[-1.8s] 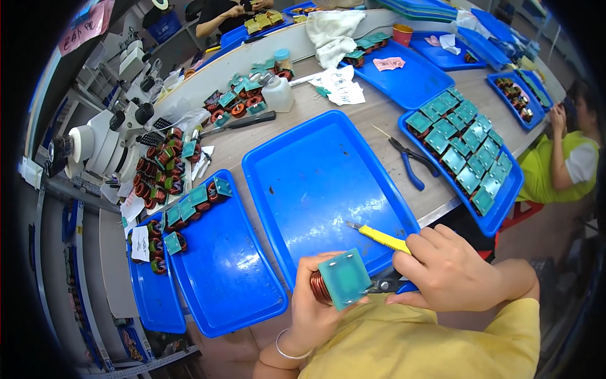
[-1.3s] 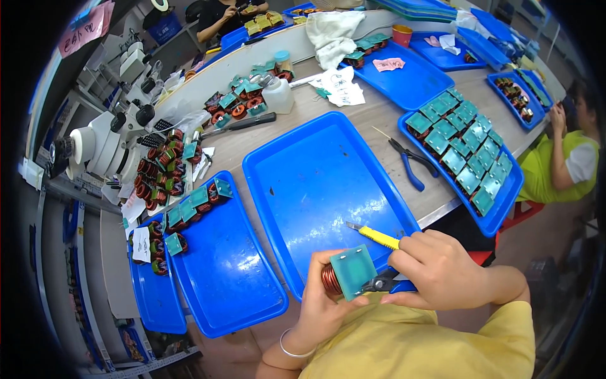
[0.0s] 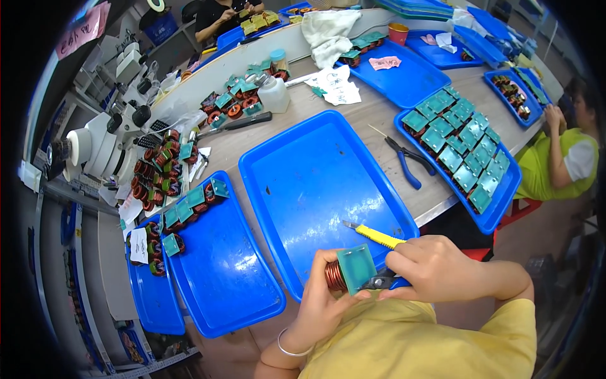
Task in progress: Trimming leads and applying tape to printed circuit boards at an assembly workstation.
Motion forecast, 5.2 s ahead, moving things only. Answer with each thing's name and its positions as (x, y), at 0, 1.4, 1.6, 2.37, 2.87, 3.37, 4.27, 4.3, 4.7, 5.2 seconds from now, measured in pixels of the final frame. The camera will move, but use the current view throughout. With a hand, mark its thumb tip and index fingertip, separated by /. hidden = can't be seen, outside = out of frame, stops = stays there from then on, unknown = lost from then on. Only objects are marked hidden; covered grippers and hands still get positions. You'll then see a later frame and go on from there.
blue-handled flush cutters: (386, 280) (390, 263) (389, 264) (412, 263) (473, 239) (455, 235) (413, 225) (411, 227) (388, 244) (399, 257)
green circuit board with copper coil: (353, 270) (360, 283) (363, 284) (349, 274) (444, 238) (516, 153) (505, 150) stops
green circuit board with copper coil: (172, 245) (172, 245) (172, 245) (172, 245) (172, 245) (169, 244) (278, 268) (291, 272) (350, 293) (358, 287)
left hand: (372, 294)/(346, 258) (380, 305)/(355, 265) (381, 309)/(357, 267) (336, 293)/(358, 263) (365, 281)/(343, 228) (179, 245)/(169, 237) (297, 275)/(226, 227) (309, 280)/(237, 226) (354, 313)/(318, 224) (335, 312)/(338, 241)
right hand: (383, 297)/(403, 264) (383, 281)/(401, 249) (383, 284)/(400, 250) (404, 282)/(416, 251) (444, 259)/(466, 241) (514, 154)/(522, 146) (407, 239)/(402, 216) (396, 252)/(390, 225) (377, 303)/(344, 251) (368, 314)/(358, 256)

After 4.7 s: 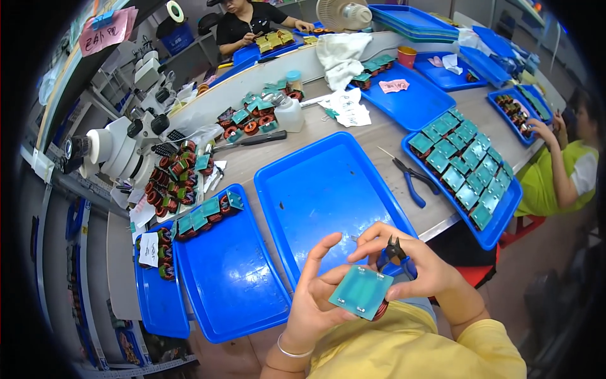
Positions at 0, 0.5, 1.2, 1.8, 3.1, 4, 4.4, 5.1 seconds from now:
blue-handled flush cutters: (395, 254) (405, 266) (415, 246) (413, 260) (410, 268) (443, 240) (436, 241) (425, 271)
green circuit board with copper coil: (362, 292) (370, 286) (355, 288) (349, 280) (355, 257) (358, 249) (356, 247) (390, 260)
left hand: (362, 315)/(332, 236) (345, 314)/(350, 252) (354, 318)/(348, 266) (346, 304)/(355, 258) (378, 296)/(334, 243) (325, 253)/(382, 252) (323, 251)/(379, 258) (389, 302)/(335, 265)
right hand: (384, 306)/(355, 260) (375, 318)/(367, 265) (411, 264)/(399, 245) (415, 273)/(394, 255) (378, 276)/(379, 268) (408, 255)/(407, 250) (401, 255)/(400, 250) (393, 283)/(396, 270)

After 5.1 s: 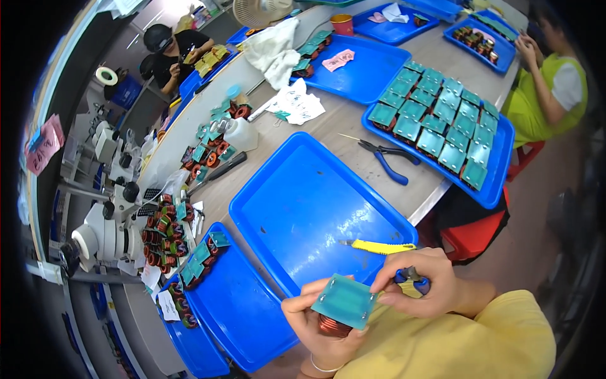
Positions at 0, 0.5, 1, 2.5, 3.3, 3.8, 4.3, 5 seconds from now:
blue-handled flush cutters: (412, 277) (408, 291) (398, 282) (415, 317) (444, 322) (438, 300) (425, 301) (424, 282)
green circuit board with copper coil: (344, 303) (348, 319) (335, 297) (366, 333) (408, 317) (402, 342) (397, 341) (406, 309)
left hand: (376, 321)/(311, 296) (385, 320)/(315, 318) (370, 323)/(310, 281) (404, 340)/(346, 314) (427, 332)/(393, 302) (424, 369)/(387, 318) (420, 366)/(382, 325) (429, 333)/(392, 285)
right hand: (378, 298)/(376, 285) (375, 307)/(375, 298) (391, 308)/(387, 271) (414, 337)/(423, 295) (434, 341)/(451, 309) (430, 324)/(449, 286) (421, 319)/(438, 282) (423, 304)/(442, 264)

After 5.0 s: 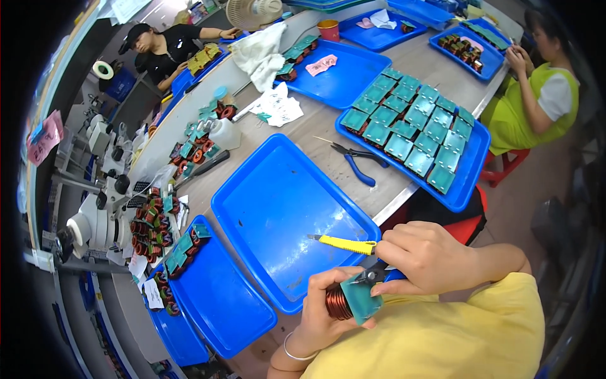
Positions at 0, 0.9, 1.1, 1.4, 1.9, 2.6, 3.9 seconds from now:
blue-handled flush cutters: (377, 274) (391, 247) (397, 248) (368, 265) (476, 193) hidden hidden
green circuit board with copper coil: (358, 297) (336, 261) (322, 262) (352, 265) (466, 189) (468, 182) (462, 188)
green circuit board with copper coil: (201, 232) (201, 232) (201, 232) (201, 232) (201, 232) (201, 232) (363, 244)
left hand: (382, 322)/(345, 274) (347, 285)/(336, 242) (283, 272)/(339, 245) (355, 280)/(344, 243) (245, 274)/(232, 259) (207, 245)/(186, 230) (352, 261)/(361, 230)
right hand: (375, 294)/(394, 259) (378, 272)/(392, 245) (380, 269)/(385, 246) (363, 285)/(355, 243) (462, 206)/(471, 181) (468, 193)/(474, 175) (457, 204)/(469, 182)

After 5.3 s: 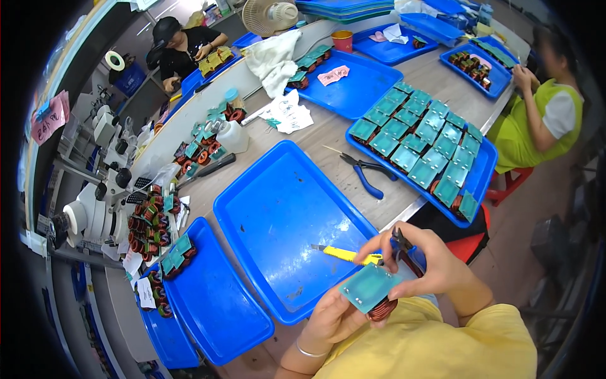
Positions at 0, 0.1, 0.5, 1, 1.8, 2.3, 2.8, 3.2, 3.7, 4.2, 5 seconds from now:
blue-handled flush cutters: (403, 247) (404, 249) (410, 250) (401, 247) (400, 235) (417, 258) (426, 253) (412, 246) (416, 256) (409, 269) (420, 263)
green circuit board with copper coil: (370, 290) (369, 293) (362, 297) (370, 293) (371, 291) (365, 289) (362, 287) (365, 282) (357, 293) (361, 296) (368, 278)
left hand: (340, 291)/(375, 273) (340, 292)/(375, 271) (356, 309)/(347, 276) (377, 318)/(339, 286) (368, 310)/(353, 286) (381, 323)/(359, 269) (354, 311)/(357, 265) (341, 303)/(368, 271) (374, 328)/(368, 266) (378, 322)/(377, 268) (346, 300)/(365, 265)
right hand: (387, 303)/(393, 260) (383, 308)/(390, 263) (382, 309)/(387, 266) (394, 292)/(384, 270) (393, 302)/(384, 256) (376, 314)/(393, 262) (382, 301)/(399, 256) (382, 291)/(394, 250) (374, 301)/(388, 255) (374, 310)/(378, 265) (378, 284)/(397, 254)

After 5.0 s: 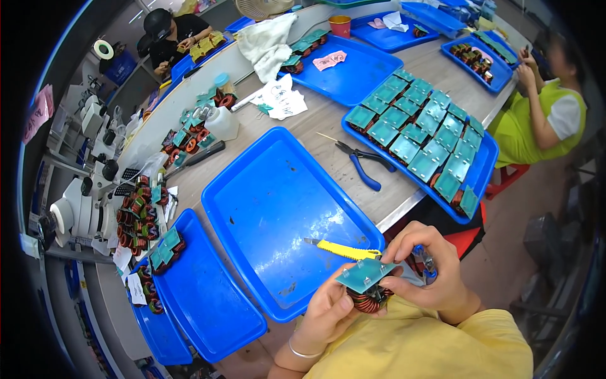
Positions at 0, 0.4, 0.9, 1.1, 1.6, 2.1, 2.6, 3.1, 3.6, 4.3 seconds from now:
blue-handled flush cutters: (423, 263) (426, 271) (400, 278) (399, 293) (402, 295) (401, 286) (394, 284) (394, 290) (390, 283) (391, 275)
green circuit board with copper coil: (366, 279) (362, 282) (360, 292) (350, 290) (352, 295) (358, 282) (358, 276) (360, 281) (359, 273) (369, 297)
left hand: (343, 301)/(363, 263) (348, 318)/(356, 262) (387, 315)/(362, 265) (381, 312)/(353, 263) (383, 314)/(350, 263) (387, 300)/(356, 253) (383, 299)/(355, 249) (384, 306)/(358, 253) (383, 298)/(361, 251) (391, 328)/(370, 270)
right hand: (378, 284)/(399, 254) (377, 295)/(398, 264) (393, 314)/(398, 265) (399, 319)/(406, 274) (401, 319)/(413, 276) (398, 305)/(413, 272) (389, 304)/(404, 268) (390, 307)/(406, 274) (384, 302)/(402, 272) (388, 299)/(405, 261)

